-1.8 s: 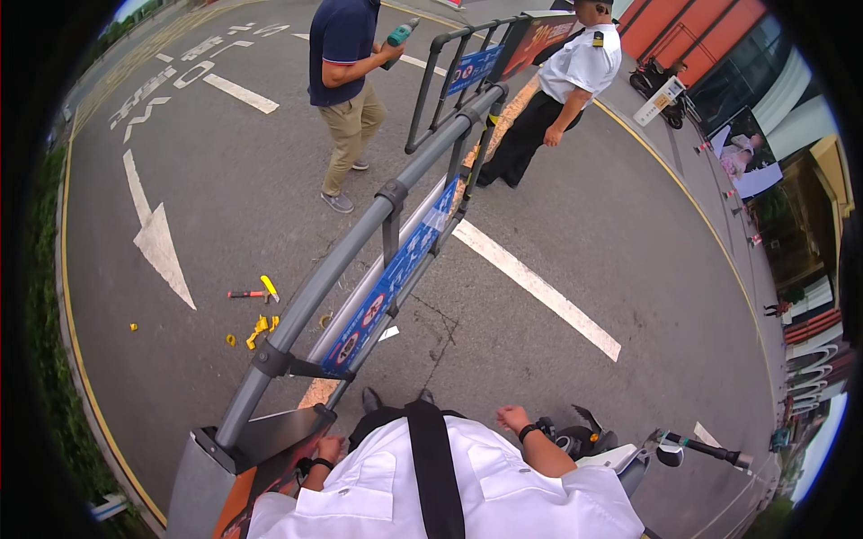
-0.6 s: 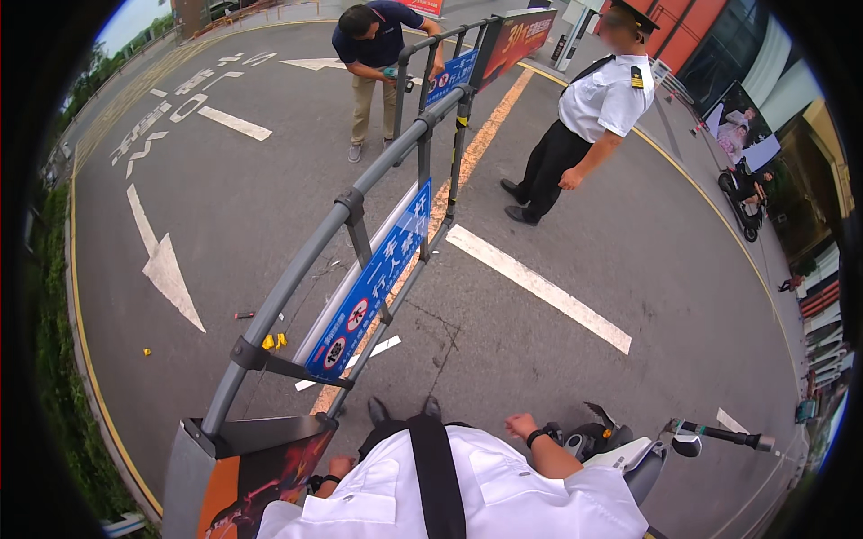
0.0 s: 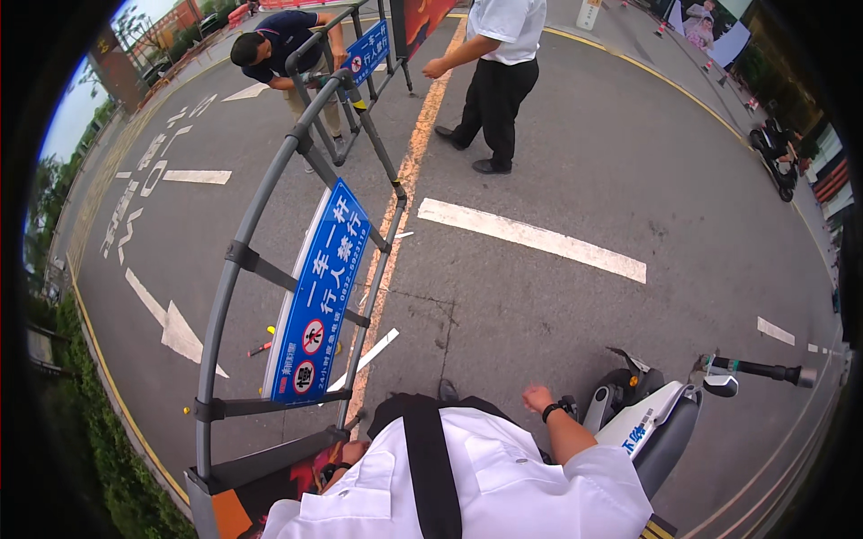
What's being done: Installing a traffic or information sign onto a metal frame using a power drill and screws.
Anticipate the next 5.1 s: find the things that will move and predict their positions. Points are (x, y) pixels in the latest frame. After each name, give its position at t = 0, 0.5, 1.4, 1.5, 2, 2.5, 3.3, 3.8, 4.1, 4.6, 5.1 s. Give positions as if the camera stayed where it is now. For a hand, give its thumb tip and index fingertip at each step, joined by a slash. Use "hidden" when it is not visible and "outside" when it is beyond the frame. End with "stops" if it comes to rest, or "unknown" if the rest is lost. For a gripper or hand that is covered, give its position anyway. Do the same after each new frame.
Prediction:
left hand: (372, 443)/(373, 441) (381, 396)/(381, 400) (412, 216)/(413, 221) (413, 191)/(413, 196) (382, 108)/(380, 112) (357, 93)/(350, 100) (345, 99)/(335, 106) (346, 101)/(343, 108) (355, 96)/(345, 103) (366, 110)/(360, 111) (355, 111)/(339, 117)
right hand: (522, 394)/(521, 398) (523, 359)/(520, 361) (497, 143)/(494, 145) (479, 123)/(477, 126) (386, 67)/(380, 66) (358, 64)/(348, 59) (349, 72)/(348, 72) (365, 62)/(364, 62) (373, 58)/(371, 59) (373, 61)/(371, 62) (360, 61)/(359, 61)

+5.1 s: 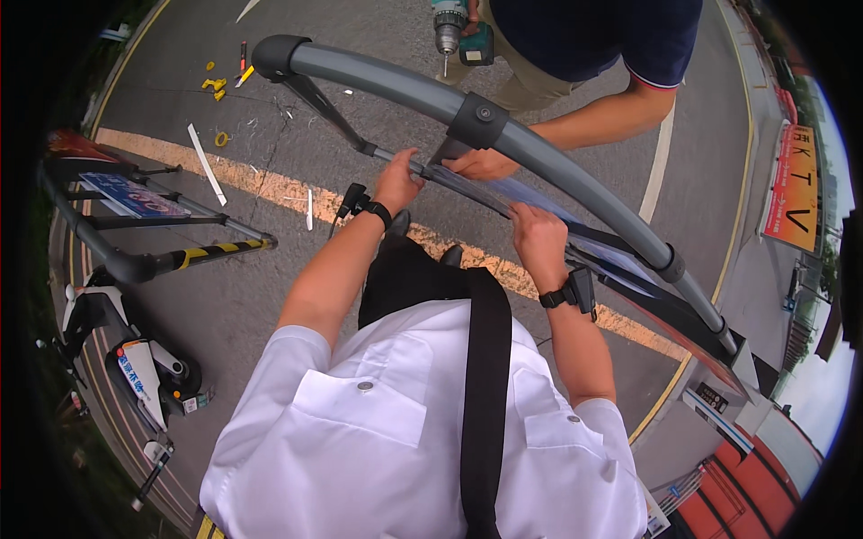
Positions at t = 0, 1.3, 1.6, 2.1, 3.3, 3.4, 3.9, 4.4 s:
blue traffic sign: (556, 243) (576, 236) (571, 240) (562, 247) stops
left hand: (420, 180)/(415, 149) (445, 185)/(436, 186) (447, 183)/(452, 190) (432, 192)/(443, 201) (425, 202)/(434, 202) (425, 201)/(434, 201) (424, 200)/(433, 199) (422, 207)/(429, 206)

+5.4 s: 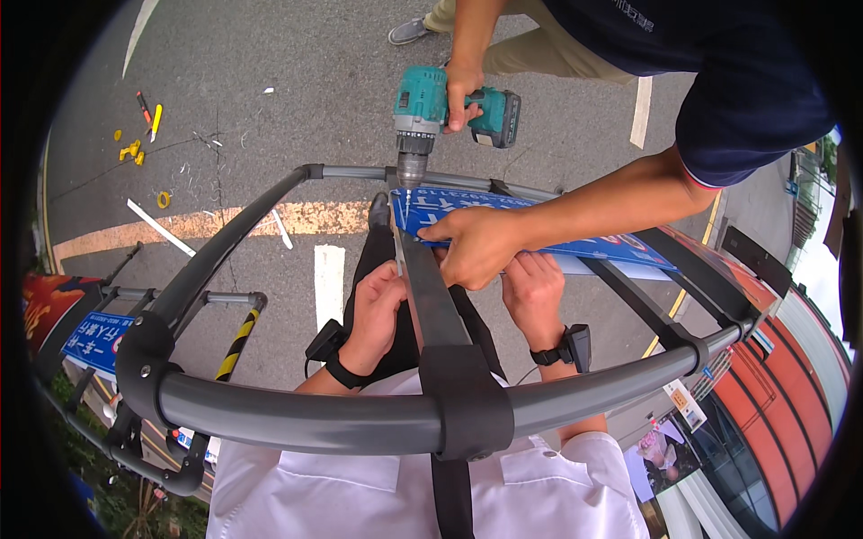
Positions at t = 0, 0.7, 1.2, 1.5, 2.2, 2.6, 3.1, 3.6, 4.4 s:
blue traffic sign: (566, 264) (568, 264) (568, 263) (567, 262) (567, 263) (570, 260) (544, 237) (471, 198) (520, 221)
left hand: (406, 284)/(413, 284) (406, 284)/(416, 279) (405, 284)/(414, 282) (405, 284)/(415, 280) (400, 266)/(415, 270) (406, 277)/(411, 278) (424, 247)/(429, 240) (405, 238)/(400, 228) (438, 227)/(432, 222)
right hand: (506, 269)/(503, 259) (506, 267)/(502, 257) (508, 266)/(503, 257) (508, 266)/(503, 257) (506, 264)/(501, 255) (507, 261)/(502, 254) (511, 220)/(513, 205) (490, 163)/(497, 140) (490, 202)/(498, 190)

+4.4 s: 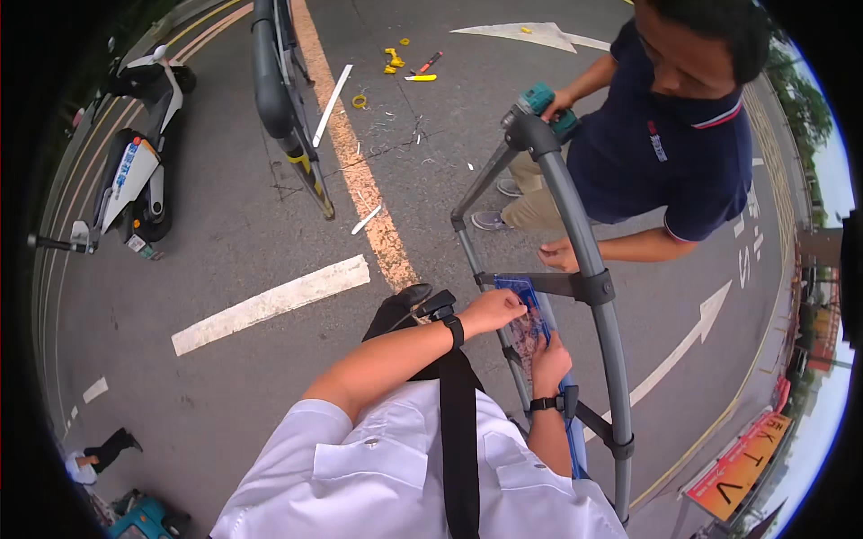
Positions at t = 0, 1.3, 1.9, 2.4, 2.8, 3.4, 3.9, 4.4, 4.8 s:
blue traffic sign: (542, 361) (550, 393) (548, 383) (545, 379) (546, 380) (543, 379) (550, 375) stops
left hand: (526, 310)/(515, 309) (541, 268)/(535, 276) (536, 260)/(532, 268) (538, 258)/(532, 272) (539, 260)/(528, 272) (531, 291)/(522, 303) (450, 296)/(446, 298) (325, 266)/(323, 267) (290, 276)/(289, 276)
right hand: (541, 336)/(548, 337) (537, 335)/(547, 340) (545, 347)/(547, 356) (563, 338)/(544, 335) (558, 335)/(542, 332) (554, 361)/(538, 353) (533, 376)/(520, 367) (433, 422)/(428, 416) (335, 427)/(330, 423)

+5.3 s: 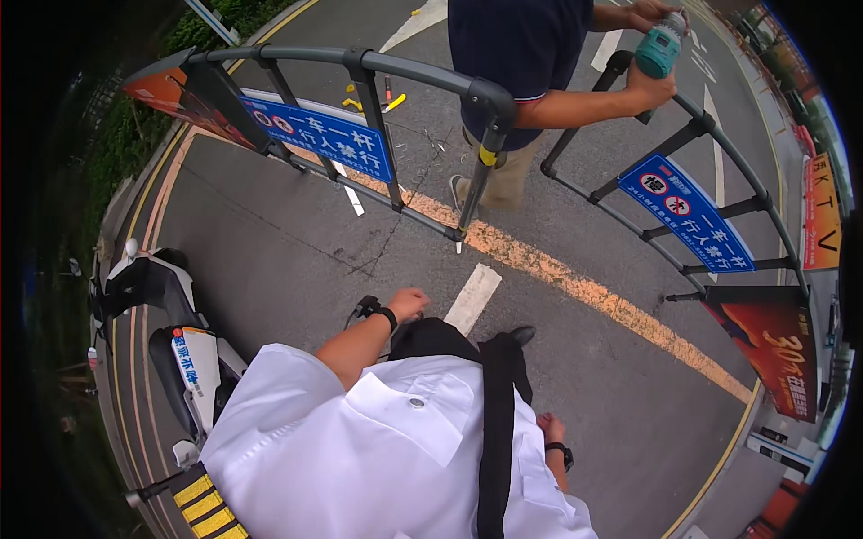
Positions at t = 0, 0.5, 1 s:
left hand: (427, 300)/(426, 302) (309, 339)/(310, 344) (301, 390)/(303, 391)
right hand: (548, 411)/(543, 411) (508, 392)/(505, 390) (460, 414)/(458, 414)

